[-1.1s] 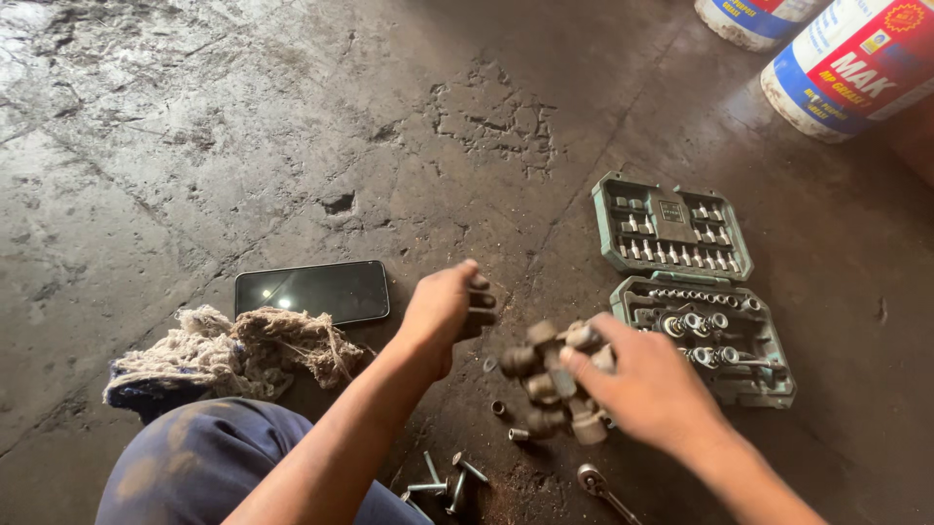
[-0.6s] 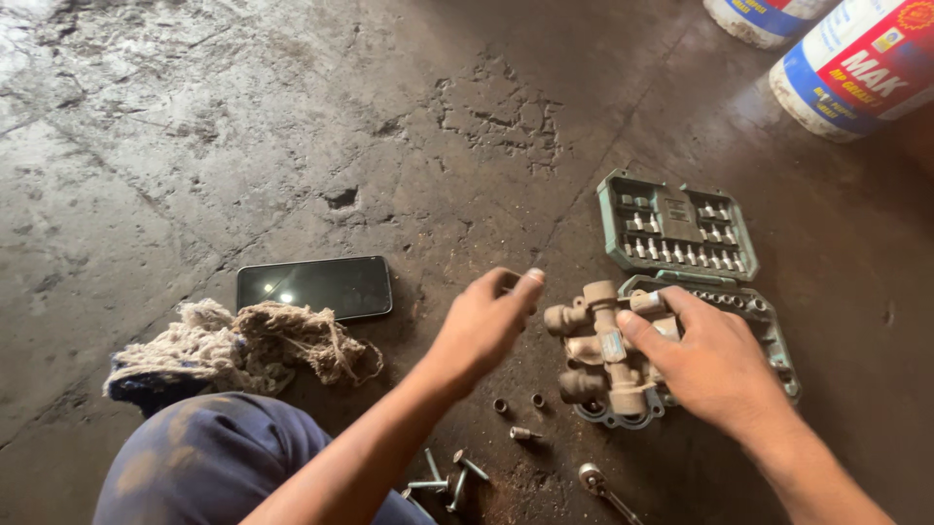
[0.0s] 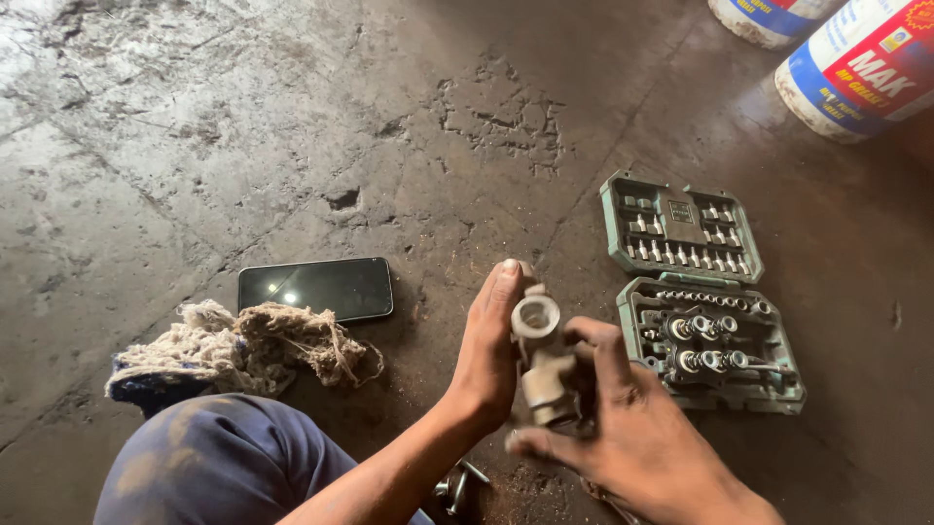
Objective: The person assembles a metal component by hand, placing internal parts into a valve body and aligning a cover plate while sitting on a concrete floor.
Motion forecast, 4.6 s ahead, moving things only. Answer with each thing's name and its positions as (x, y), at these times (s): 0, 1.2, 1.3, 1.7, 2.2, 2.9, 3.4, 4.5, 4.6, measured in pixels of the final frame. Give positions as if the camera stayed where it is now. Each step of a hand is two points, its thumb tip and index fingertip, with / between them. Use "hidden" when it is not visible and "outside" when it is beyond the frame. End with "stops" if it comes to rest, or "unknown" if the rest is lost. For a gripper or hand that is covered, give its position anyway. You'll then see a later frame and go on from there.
cast metal valve body: (546, 365) (479, 320) (467, 317) (445, 309) (431, 363) (418, 377) (427, 362) (510, 377) (509, 382)
slim silver metal pin: hidden (572, 342) (582, 336) (596, 336) (687, 327) (710, 296) (715, 300) (561, 363) (551, 368)
left hand: (502, 268)/(533, 295) (481, 269)/(510, 277) (478, 275)/(506, 277) (461, 260)/(496, 260) (449, 249)/(596, 262) (473, 252)/(629, 258) (493, 249)/(518, 324) (525, 261)/(513, 313) (523, 266)/(508, 313)
right hand: (518, 437)/(564, 337) (617, 366)/(601, 331) (619, 360)/(603, 325) (621, 369)/(610, 333) (679, 350)/(668, 319) (668, 332)/(657, 304) (673, 323)/(655, 302) (548, 343)/(556, 335) (542, 350)/(550, 342)

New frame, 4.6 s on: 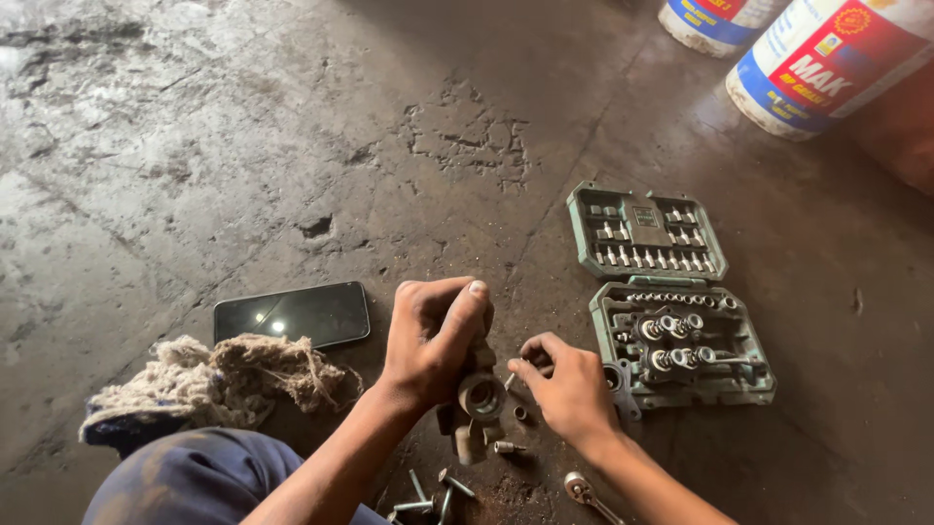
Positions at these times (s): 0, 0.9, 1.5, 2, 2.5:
slim silver metal pin: (511, 381) (508, 357) stops
small dark metal bushing: (521, 414) hidden hidden (489, 381) (487, 376)
left hand: (479, 283)/(469, 329) (470, 277)/(452, 318) (473, 283)/(459, 319) (474, 281)/(461, 319) (468, 277)/(468, 322)
right hand: (512, 363)/(521, 354) (507, 426)/(508, 404) (518, 364)/(509, 369) (501, 391)/(490, 373) (524, 402)/(503, 377)

